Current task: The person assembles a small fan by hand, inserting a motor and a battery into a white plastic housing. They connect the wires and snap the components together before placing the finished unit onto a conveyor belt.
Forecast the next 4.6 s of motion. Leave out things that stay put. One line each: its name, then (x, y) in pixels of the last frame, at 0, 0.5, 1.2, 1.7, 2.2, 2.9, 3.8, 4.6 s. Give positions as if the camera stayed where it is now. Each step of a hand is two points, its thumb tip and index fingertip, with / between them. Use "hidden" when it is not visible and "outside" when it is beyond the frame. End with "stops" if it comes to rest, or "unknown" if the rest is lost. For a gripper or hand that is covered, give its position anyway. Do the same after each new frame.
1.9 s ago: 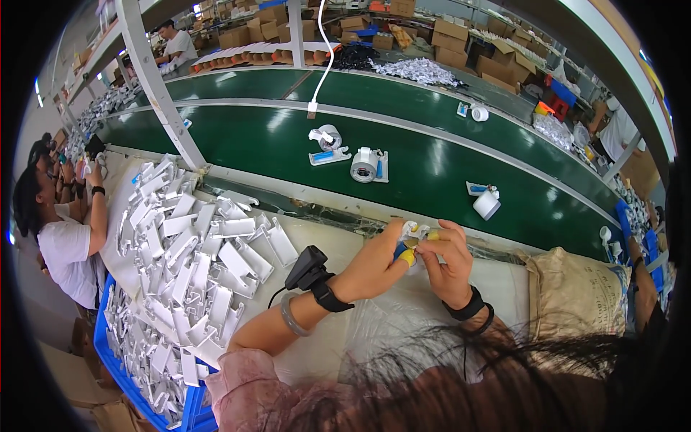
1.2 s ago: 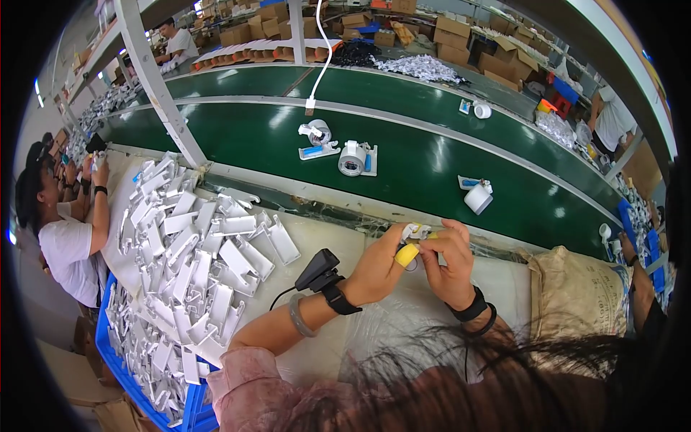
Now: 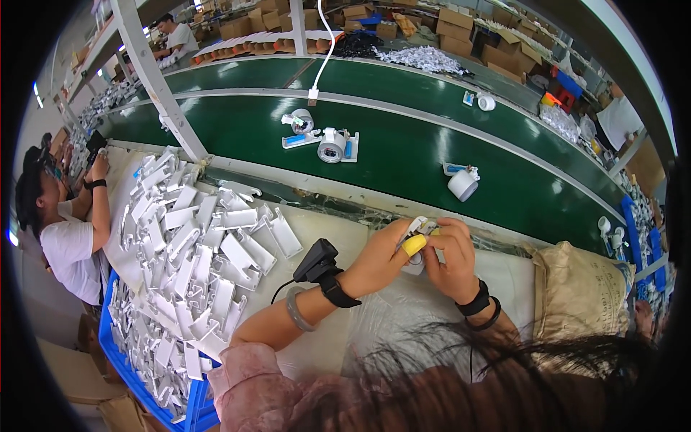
small white fan with blue battery: (418, 238) (416, 238) (413, 237) (418, 236) (419, 236) (420, 238) (475, 165) (468, 163)
small white fan with blue battery: (300, 129) (300, 129) (300, 129) (300, 129) (300, 129) (300, 129) (247, 117) (342, 176)
small white fan with blue battery: (337, 146) (337, 146) (337, 146) (337, 146) (337, 146) (337, 146) (275, 136) (352, 199)
left hand: (413, 244)/(420, 233) (416, 242)/(419, 232) (417, 241)/(421, 229) (419, 251)/(423, 227) (418, 251)/(425, 216) (410, 249)/(424, 223) (265, 128)/(253, 123) (346, 176)/(355, 175)
right hand: (426, 244)/(428, 240) (424, 245)/(430, 240) (425, 245)/(427, 240) (429, 247)/(429, 241) (430, 250)/(429, 241) (425, 250)/(427, 243) (488, 184)/(490, 172) (464, 200)/(461, 194)

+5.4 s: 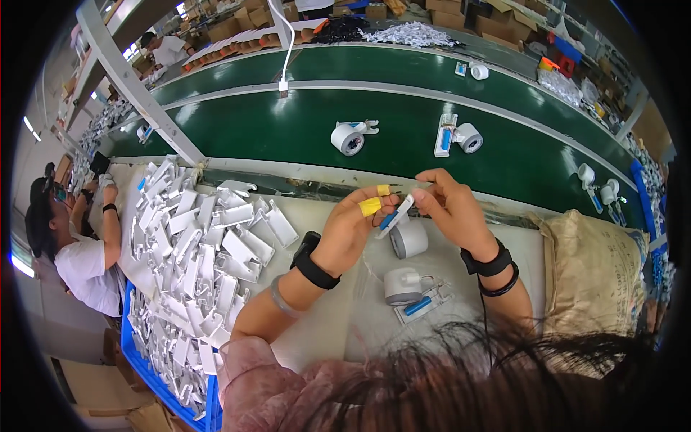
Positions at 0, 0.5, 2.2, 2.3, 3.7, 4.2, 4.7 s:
small white fan with blue battery: (403, 226) (375, 229) (358, 207) (357, 208) (359, 216) (357, 215) (363, 215)
left hand: (374, 201)/(387, 188) (381, 210)/(394, 191) (379, 220)/(388, 198) (380, 223)/(389, 200) (384, 233)/(395, 208) (391, 231)/(395, 203) (384, 231)/(394, 210)
right hand: (418, 197)/(421, 197) (411, 206)/(394, 202) (400, 224)/(398, 217) stops

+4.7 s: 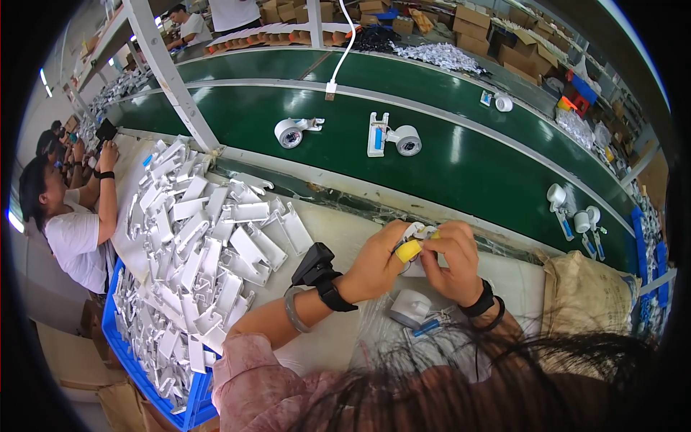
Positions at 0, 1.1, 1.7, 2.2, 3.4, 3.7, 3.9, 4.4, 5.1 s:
small white fan with blue battery: (415, 241) (412, 248) (415, 248) (416, 246) (422, 247) (421, 250) (424, 251) (412, 259) (412, 137)
left hand: (405, 252)/(418, 232) (416, 248)/(428, 229) (418, 252)/(429, 230) (423, 255)/(431, 235) (415, 251)/(428, 234) (413, 254)/(426, 230) (413, 249)/(427, 224) (403, 228)/(414, 225) (377, 144)/(369, 120)

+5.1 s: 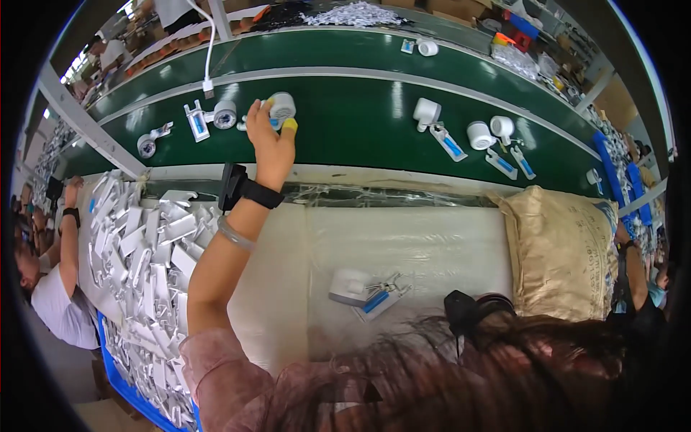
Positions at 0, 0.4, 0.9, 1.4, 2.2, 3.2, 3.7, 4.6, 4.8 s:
small white fan with blue battery: (274, 112) (126, 142) stops
small white fan with blue battery: (435, 125) (435, 125) (428, 119) (374, 157) (311, 231) (331, 198) (331, 189) (319, 189) (323, 191)
left hand: (285, 121)/(271, 99) (414, 139)/(422, 126) (427, 125)/(424, 121) (346, 114)/(361, 121) (338, 166)/(357, 161) (333, 160)/(342, 158) (349, 168)/(357, 160) (353, 193)/(363, 162) (357, 194)/(364, 164)
right hand: (595, 397)/(619, 384) (597, 397)/(627, 375) (602, 366)/(628, 336) (590, 345)/(613, 309) (366, 202)/(360, 215) (370, 183)/(359, 191) (378, 171)/(382, 167) (376, 186)/(374, 180) (377, 185)/(376, 180)

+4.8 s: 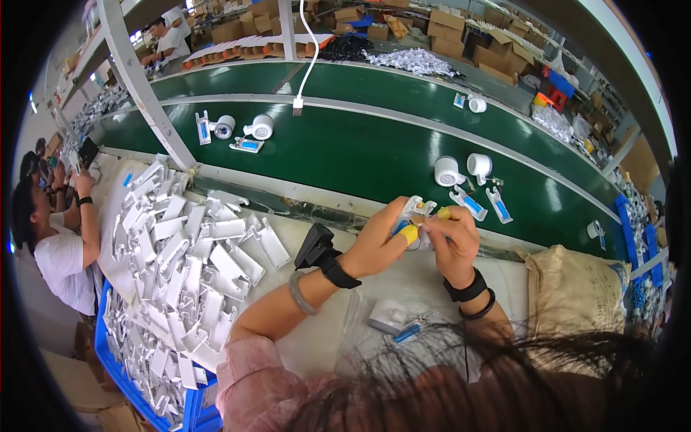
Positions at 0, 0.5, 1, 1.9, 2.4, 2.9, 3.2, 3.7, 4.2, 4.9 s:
small white fan with blue battery: (415, 221) (417, 226) (419, 230) (421, 230) (343, 155) (314, 145) stops
small white fan with blue battery: (455, 185) (455, 185) (455, 185) (455, 185) (455, 185) (455, 185) (387, 170) (372, 213) (407, 225) (415, 230)
left hand: (408, 233)/(418, 208) (403, 232)/(419, 212) (414, 229)/(421, 208) (405, 213)/(411, 204) (332, 168)/(335, 158) (386, 210)/(392, 209) (383, 209)/(389, 206) (398, 212)/(406, 217) (408, 253)/(414, 247) (410, 245)/(413, 241)
right hand: (426, 227)/(427, 223) (425, 228)/(427, 223) (423, 228)/(428, 221) (416, 232)/(422, 219) (436, 219)/(441, 199) (423, 224)/(423, 204) (410, 215)/(411, 197) (397, 248)/(392, 233) (410, 246)/(398, 222) (418, 232)/(426, 228)

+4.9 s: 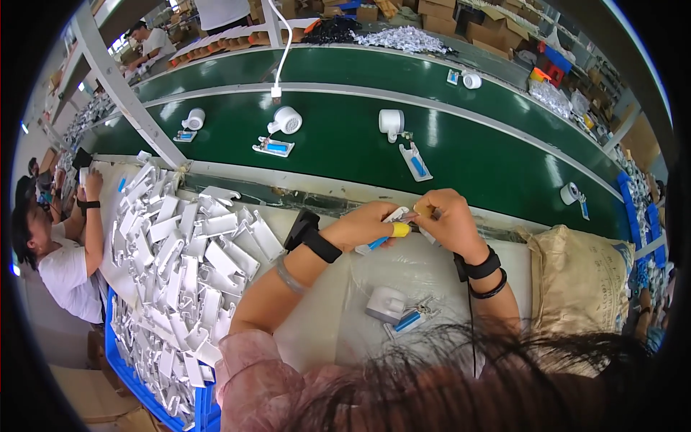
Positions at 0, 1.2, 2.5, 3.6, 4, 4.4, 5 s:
small white fan with blue battery: (399, 225) (399, 206) (409, 207) (412, 206) (410, 206) (408, 204) (433, 163)
small white fan with blue battery: (402, 141) (402, 141) (402, 141) (402, 141) (402, 141) (402, 141) (307, 124)
left hand: (407, 230)/(411, 224) (391, 187)/(399, 187) (405, 220)/(415, 194) (411, 218)/(418, 192) (403, 212)/(414, 194) (398, 204)/(404, 179) (320, 152)/(302, 140)
right hand: (415, 215)/(423, 211) (413, 204)/(420, 199) (420, 214)/(423, 210) (420, 214)/(424, 210) (417, 213)/(419, 210) (424, 201)/(426, 198) (414, 205)/(416, 188)

